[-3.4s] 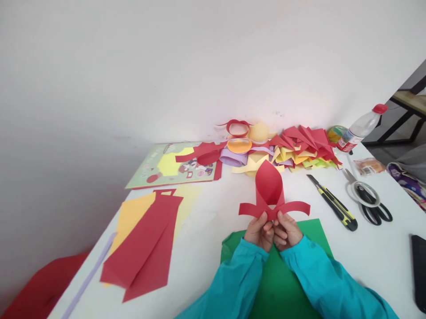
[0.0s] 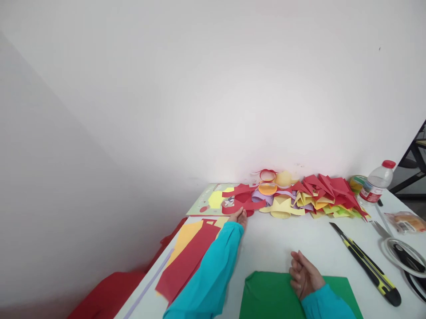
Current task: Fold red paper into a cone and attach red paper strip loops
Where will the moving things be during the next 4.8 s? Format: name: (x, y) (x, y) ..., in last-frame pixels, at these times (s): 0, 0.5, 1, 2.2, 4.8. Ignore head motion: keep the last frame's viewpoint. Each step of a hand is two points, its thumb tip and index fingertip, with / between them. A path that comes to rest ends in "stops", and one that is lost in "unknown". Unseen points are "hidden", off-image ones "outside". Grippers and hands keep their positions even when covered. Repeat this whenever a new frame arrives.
large red paper sheet: hidden hidden hidden (197, 207) (296, 313)
left hand: (239, 204)/(243, 204) (216, 216)/(221, 217) (178, 210)/(179, 209) (194, 215)/(192, 213) unknown
right hand: (297, 251)/(291, 254) (297, 256)/(291, 256) (220, 258)/(230, 266) (201, 201)/(192, 195) outside

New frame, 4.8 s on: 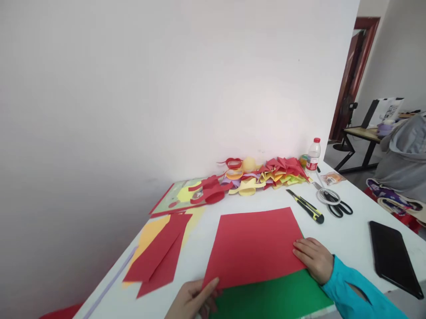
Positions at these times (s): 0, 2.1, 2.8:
large red paper sheet: (256, 245) (255, 232) (255, 232)
right hand: (302, 256)/(291, 250) (282, 222)/(276, 225) (281, 221)/(277, 225)

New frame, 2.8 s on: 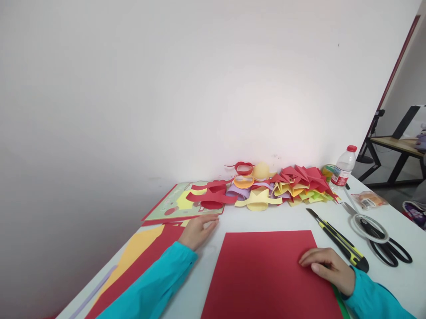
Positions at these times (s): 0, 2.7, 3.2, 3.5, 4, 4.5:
large red paper sheet: (270, 275) (268, 270) (264, 269) (264, 270) (265, 257) (264, 235)
right hand: (311, 265)/(302, 268) (333, 263)/(320, 281) (319, 275)/(314, 276) (320, 269)/(314, 268) (311, 245)/(306, 242) (325, 232)/(319, 229)

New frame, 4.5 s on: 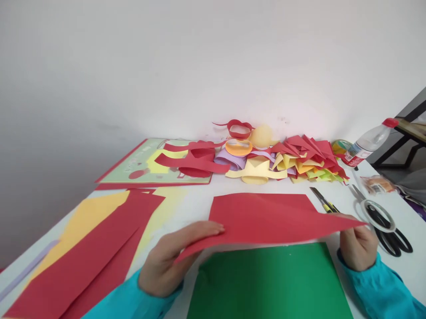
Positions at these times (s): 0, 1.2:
right hand: (343, 226)/(332, 220) (315, 228)/(308, 225)

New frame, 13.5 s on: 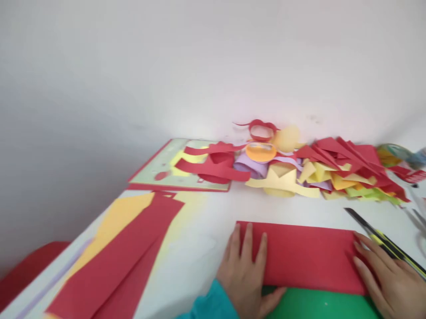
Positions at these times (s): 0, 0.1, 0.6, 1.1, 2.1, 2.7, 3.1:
left hand: (278, 288)/(266, 236) (281, 288)/(266, 235) (285, 291)/(265, 235) (285, 298)/(263, 235) (275, 267)/(262, 231) (283, 277)/(264, 231) (315, 285)/(270, 225)

